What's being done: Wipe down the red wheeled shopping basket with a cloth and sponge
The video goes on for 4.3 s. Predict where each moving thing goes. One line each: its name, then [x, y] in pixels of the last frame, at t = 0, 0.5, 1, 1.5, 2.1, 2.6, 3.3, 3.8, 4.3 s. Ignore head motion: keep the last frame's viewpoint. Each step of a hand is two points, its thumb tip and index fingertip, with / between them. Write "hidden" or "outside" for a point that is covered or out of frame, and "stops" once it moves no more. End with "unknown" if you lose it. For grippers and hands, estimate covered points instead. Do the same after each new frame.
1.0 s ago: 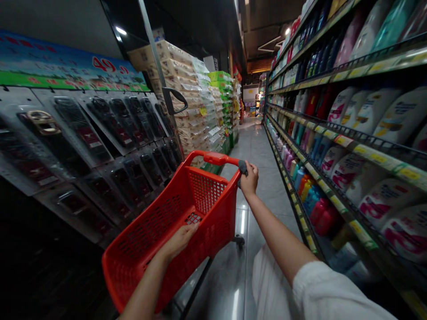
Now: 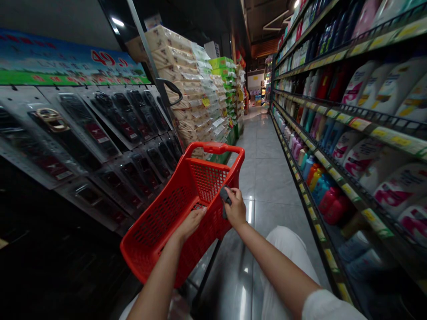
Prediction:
red wheeled shopping basket: [187, 211] [187, 210] [189, 203] [190, 200] [190, 200] [189, 201] [189, 202] [191, 201] [192, 200]
dark gray cleaning cloth: [225, 197] [220, 212] [237, 163] [231, 176] [231, 194] [228, 186] [213, 211] [230, 202] [221, 206]
left hand: [209, 208]/[216, 216] [208, 208]/[214, 214] [214, 198]/[217, 203] [213, 193]/[218, 199] [214, 193]/[219, 199] unknown
right hand: [227, 198]/[224, 186] [223, 212]/[219, 200] [238, 171]/[239, 156] [232, 185]/[235, 171] [231, 196]/[235, 183] [230, 194]/[230, 180] [220, 218]/[209, 208] [235, 205]/[229, 195] [225, 210]/[224, 201]

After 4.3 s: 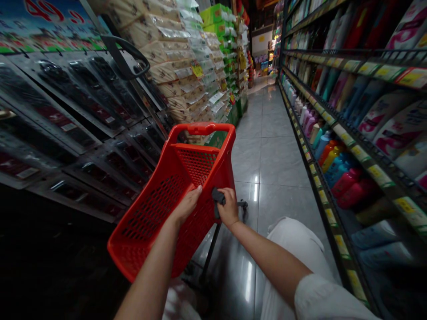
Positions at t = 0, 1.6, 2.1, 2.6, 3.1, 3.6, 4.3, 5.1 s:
red wheeled shopping basket: [179, 196] [182, 190] [182, 188] [184, 188] [179, 195] stops
dark gray cleaning cloth: [218, 197] [235, 201] [229, 207] [234, 197] [230, 166] [213, 177] [208, 188] [211, 189]
left hand: [204, 187]/[213, 193] [206, 184]/[213, 191] [207, 182]/[214, 189] [208, 183]/[217, 189] [207, 184]/[216, 190] [206, 185]/[214, 187] [185, 190]/[208, 203] [193, 205]/[203, 202]
right hand: [222, 202]/[220, 192] [228, 210]/[237, 198] [224, 210]/[232, 200] [232, 195]/[238, 185] [229, 172]/[233, 156] [224, 180]/[213, 165] [216, 197]/[201, 185] [220, 195]/[207, 180]

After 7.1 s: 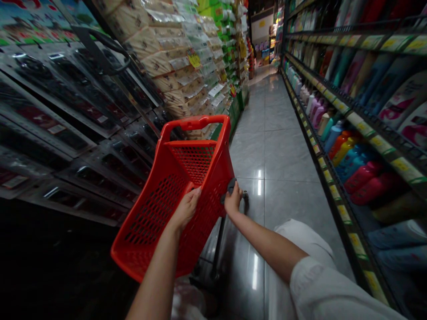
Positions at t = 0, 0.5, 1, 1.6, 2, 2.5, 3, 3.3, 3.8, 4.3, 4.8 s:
red wheeled shopping basket: [179, 192] [179, 190] [179, 190] [180, 191] [182, 189] [182, 189] [187, 188] [190, 186] [190, 183] stops
dark gray cleaning cloth: [230, 188] [228, 187] [231, 186] [239, 198] [226, 211] [230, 202] [233, 180] [235, 187] [231, 195] [223, 200] [218, 199]
left hand: [204, 189]/[212, 190] [205, 188]/[213, 186] [210, 189]/[213, 185] [211, 189]/[215, 185] [211, 188]/[214, 184] [213, 187]/[216, 182] [221, 183]/[223, 179] [222, 179]/[224, 177] [217, 172]/[221, 181] [213, 172]/[214, 182] [214, 170]/[213, 181]
right hand: [228, 195]/[234, 182] [227, 194]/[231, 180] [231, 190]/[235, 177] [238, 202]/[242, 193] [224, 216]/[231, 203] [229, 204]/[233, 194] [230, 181]/[234, 168] [234, 192]/[237, 180] [229, 197]/[229, 184] [223, 207]/[223, 188] [219, 207]/[220, 187]

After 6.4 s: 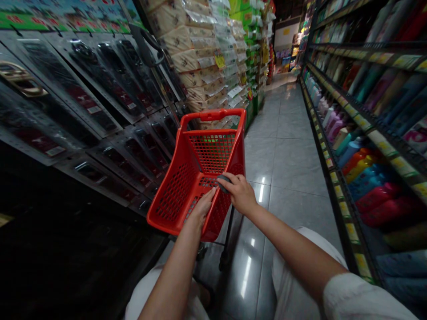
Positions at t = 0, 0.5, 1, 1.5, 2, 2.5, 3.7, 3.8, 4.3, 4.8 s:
red wheeled shopping basket: [200, 175] [202, 174] [203, 171] [203, 173] [204, 171] [207, 168] [212, 166] stops
dark gray cleaning cloth: [223, 181] [211, 216] [232, 176] [218, 221] [221, 212] [230, 191] [232, 192] [233, 205] [233, 207] [228, 218]
left hand: [218, 186]/[225, 185] [207, 183]/[224, 185] [217, 182]/[225, 179] [213, 181]/[225, 179] [215, 180]/[225, 179] [224, 186]/[227, 179] [230, 178]/[230, 174] [231, 178]/[231, 173] stops
right hand: [232, 191]/[215, 181] [222, 226]/[202, 221] [232, 180]/[229, 167] [227, 228]/[212, 217] [225, 217]/[215, 203] [229, 200]/[233, 180] [231, 200]/[233, 183] [232, 208]/[235, 193] [232, 212]/[234, 194] [230, 226]/[228, 209]

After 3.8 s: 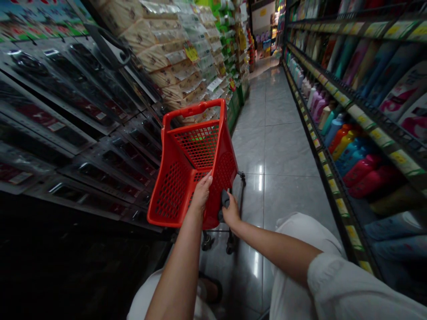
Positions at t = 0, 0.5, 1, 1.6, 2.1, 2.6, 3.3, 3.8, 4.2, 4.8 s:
red wheeled shopping basket: [193, 167] [194, 166] [193, 166] [193, 165] [193, 167] [191, 171] [187, 175] [183, 189] [177, 202] [182, 197]
dark gray cleaning cloth: [224, 202] [224, 204] [219, 216] [219, 216] [223, 187] [220, 198] [216, 215] [212, 192] [202, 203] [216, 193]
left hand: [214, 176]/[215, 171] [215, 174]/[216, 168] [214, 174]/[216, 168] [213, 174]/[215, 168] [211, 178]/[214, 172] [211, 181]/[215, 175] [202, 207]/[207, 198] [196, 228]/[199, 214] [196, 244]/[199, 226] [193, 252]/[198, 235]
right hand: [223, 205]/[224, 189] [223, 209]/[223, 191] [222, 223]/[218, 207] [221, 224]/[220, 209] [220, 186]/[224, 178] unknown

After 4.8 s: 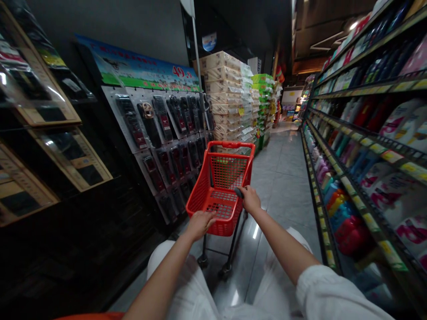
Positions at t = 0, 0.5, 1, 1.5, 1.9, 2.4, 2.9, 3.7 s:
red wheeled shopping basket: [221, 186] [225, 185] [227, 185] [232, 186] [230, 183] [228, 182] [227, 181] [226, 178]
dark gray cleaning cloth: [240, 193] [244, 198] [250, 206] [260, 202] [266, 208] [262, 204] [268, 202] [254, 215]
left hand: [218, 220]/[220, 215] [223, 214]/[220, 216] [231, 217]/[228, 218] [233, 216]/[222, 221] [235, 213]/[224, 218] [239, 209]/[233, 216] [243, 208]/[236, 215] [247, 205]/[241, 215]
right hand: [245, 197]/[237, 188] [249, 203]/[241, 194] [257, 210]/[247, 202] [266, 207]/[255, 195] [268, 213]/[264, 199] [265, 214]/[259, 199] [270, 204]/[270, 194] [256, 215]/[259, 206]

